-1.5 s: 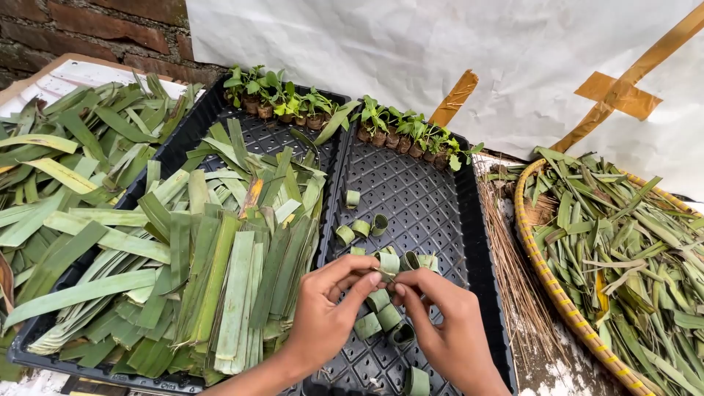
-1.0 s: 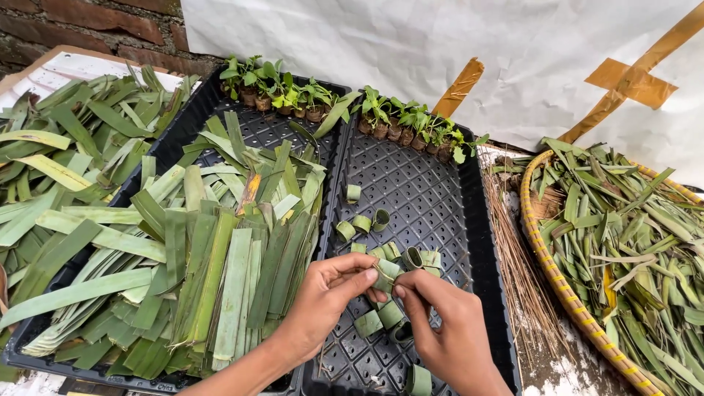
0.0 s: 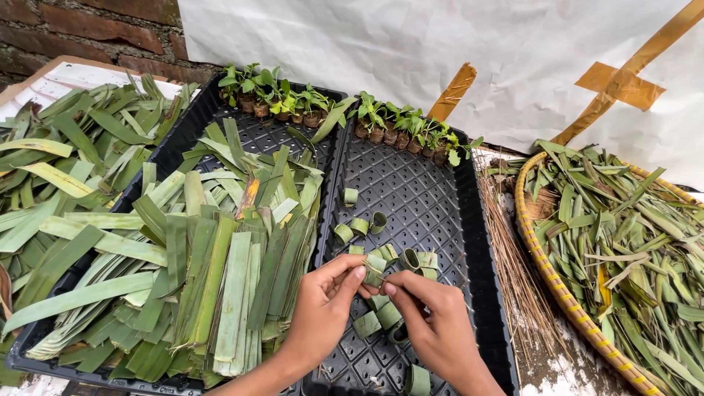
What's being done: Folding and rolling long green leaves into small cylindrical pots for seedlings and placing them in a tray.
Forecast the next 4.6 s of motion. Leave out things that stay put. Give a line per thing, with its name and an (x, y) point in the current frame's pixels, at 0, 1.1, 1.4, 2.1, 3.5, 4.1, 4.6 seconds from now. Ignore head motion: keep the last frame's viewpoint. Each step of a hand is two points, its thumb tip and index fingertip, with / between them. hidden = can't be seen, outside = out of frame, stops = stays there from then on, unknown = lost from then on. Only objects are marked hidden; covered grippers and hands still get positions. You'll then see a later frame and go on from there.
green leaf strip: (374, 272) (388, 279) (376, 263) (372, 276) hidden hidden hidden
left hand: (365, 273)/(377, 263) (385, 290)/(393, 286) (377, 274)/(375, 276) (373, 288)/(374, 282) (371, 289)/(373, 289) (370, 298)/(366, 305) (365, 312)/(370, 309)
right hand: (387, 287)/(381, 296) (396, 287)/(403, 300) (388, 291)/(392, 304) (405, 276)/(396, 264) (387, 287)/(384, 289) (384, 290)/(385, 293) (384, 297)/(386, 296)

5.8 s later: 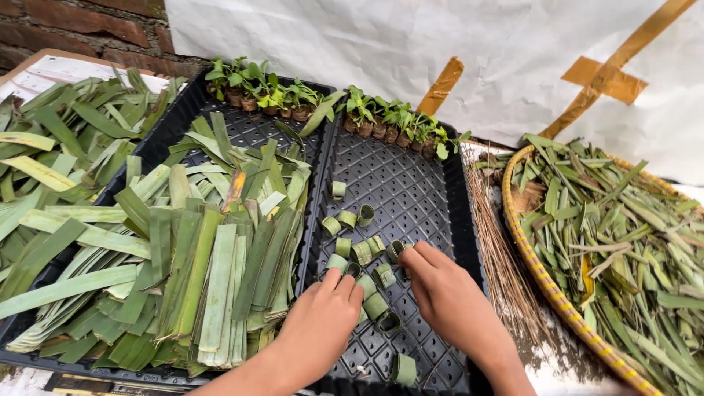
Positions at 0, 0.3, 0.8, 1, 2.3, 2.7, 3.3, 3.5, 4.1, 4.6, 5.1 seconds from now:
left hand: (336, 324)/(351, 303) (399, 379)/(401, 370) (422, 378)/(432, 373) (424, 378)/(432, 374) (430, 373)/(445, 341) (438, 370)/(443, 353) (396, 375)/(404, 360) (330, 320)/(353, 292) (284, 257)/(284, 211) (269, 242)/(292, 186) (273, 217)/(290, 203)
right hand: (407, 270)/(409, 277) (407, 275)/(410, 284) (405, 275)/(415, 286) (409, 278)/(414, 288) (421, 268)/(422, 274) (415, 271)/(419, 280) (398, 275)/(405, 282) (403, 275)/(406, 283) (398, 302)/(406, 306) (385, 291)/(391, 294) (376, 290)/(382, 294)

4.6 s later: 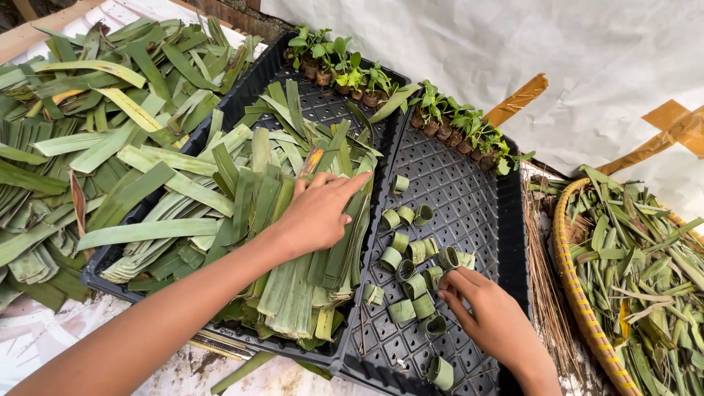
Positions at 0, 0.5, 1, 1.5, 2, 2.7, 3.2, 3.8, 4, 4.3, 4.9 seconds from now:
green leaf strip: (343, 236) (347, 235) (415, 184) (345, 242) (384, 292) (505, 274) (500, 278) (493, 267) (478, 266) (478, 261) (470, 255)
left hand: (337, 222)/(369, 172) (349, 199)/(368, 189) (408, 191)/(422, 179) (363, 193)/(365, 192) (425, 157)/(422, 153) (526, 295)/(515, 273) (508, 297)/(502, 300) (488, 271)/(480, 284) (470, 259)/(487, 256) (468, 252)/(485, 245) (459, 248)/(484, 242)
right hand: (441, 293)/(444, 297) (435, 291)/(437, 295) (445, 264)/(444, 264) (464, 281)/(460, 282) (499, 282)/(494, 284) (523, 271)/(521, 283) (518, 285)/(514, 270) (513, 274)/(515, 249) (502, 277)/(503, 260) (490, 279)/(493, 262) (480, 276)/(487, 261)

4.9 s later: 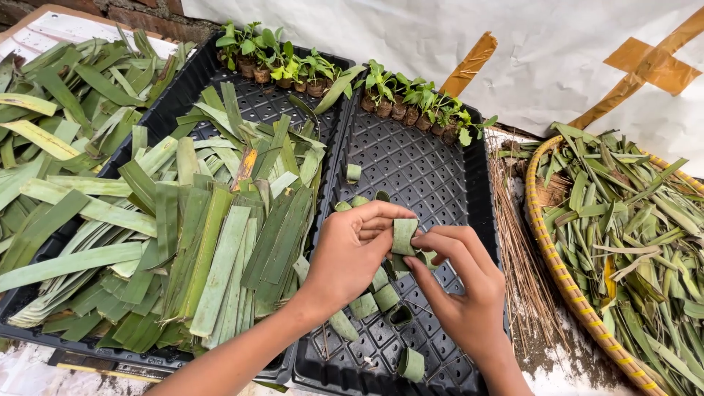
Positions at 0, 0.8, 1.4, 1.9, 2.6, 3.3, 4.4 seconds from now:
green leaf strip: (404, 236) (417, 243) (440, 235) (417, 236) (420, 248) (417, 233) (421, 236)
left hand: (392, 231)/(417, 220) (405, 243)/(424, 228) (435, 259)/(440, 241) (410, 240)/(415, 240) (416, 253)/(420, 250) (413, 242)/(414, 235) (414, 239)/(422, 234)
right hand: (411, 257)/(414, 241) (420, 259)/(422, 257) (444, 252)/(448, 253) (427, 286)/(436, 287) (440, 282)/(441, 279) (429, 251)/(430, 269) (434, 251)/(429, 262)

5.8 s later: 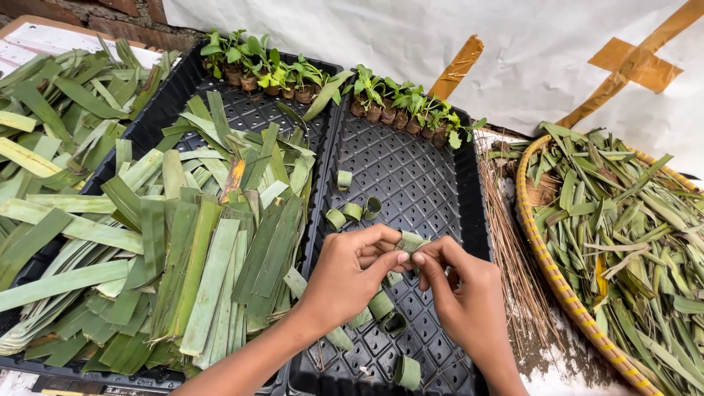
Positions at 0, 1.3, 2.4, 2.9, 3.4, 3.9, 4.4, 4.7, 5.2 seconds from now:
green leaf strip: (297, 284) (297, 284) (297, 284) (297, 284) (338, 276) (320, 256) (397, 249) (437, 263) (416, 260)
green leaf strip: (410, 245) (406, 240) (414, 256) (382, 264) (351, 272) (322, 279) stops
left hand: (408, 257)/(411, 251) (395, 242)/(413, 238) (409, 256)/(418, 264) (350, 308)/(355, 293) (294, 271)/(301, 271) (292, 253)/(286, 265) (381, 259)/(386, 263) (426, 269)/(421, 286) (404, 275)/(408, 273)
right hand: (417, 257)/(417, 273) (539, 246)/(544, 263) (421, 262)/(429, 279) (380, 320)/(379, 313) (343, 343)/(316, 336) (317, 335)/(315, 336) (456, 245)/(448, 232) (456, 246)/(464, 254) (545, 258)/(532, 259)

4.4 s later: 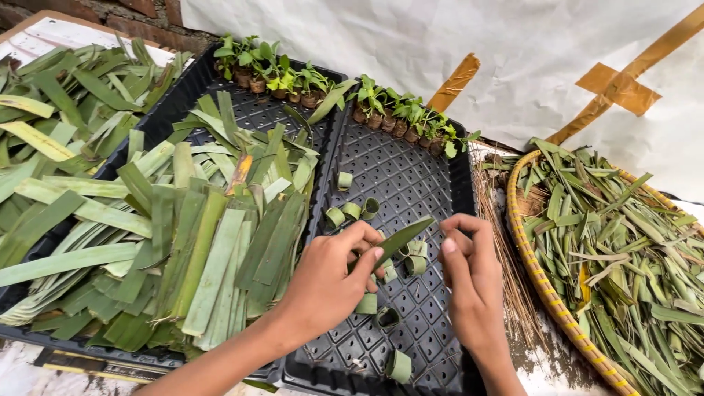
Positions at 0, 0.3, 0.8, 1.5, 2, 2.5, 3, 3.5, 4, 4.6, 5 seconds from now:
green leaf strip: (394, 242) (431, 256) (412, 255) (424, 275) (422, 275) (410, 241) (413, 220) (420, 234) (436, 247) (413, 261) (415, 256)
thin wooden pin: hidden hidden hidden hidden hidden hidden hidden (427, 254) (422, 265) (415, 278) (427, 276)
left hand: (379, 251)/(383, 256) (420, 263)/(414, 279) (399, 269)/(402, 268) (404, 285)/(407, 292) (403, 284)/(406, 291) (396, 259)/(404, 266) (420, 247)/(410, 263) (427, 259)/(409, 267) (416, 258)/(412, 270) (411, 250)/(408, 273) (416, 255)/(411, 266)
right hand: (449, 241)/(442, 229) (449, 242)/(456, 249) (531, 262)/(519, 264) (495, 307)/(516, 326) (525, 318)/(525, 328) (523, 303)/(518, 300) (468, 294)/(468, 296) (438, 270)/(431, 260) (475, 247)/(477, 234) (431, 264)/(425, 253) (433, 261)/(423, 249)

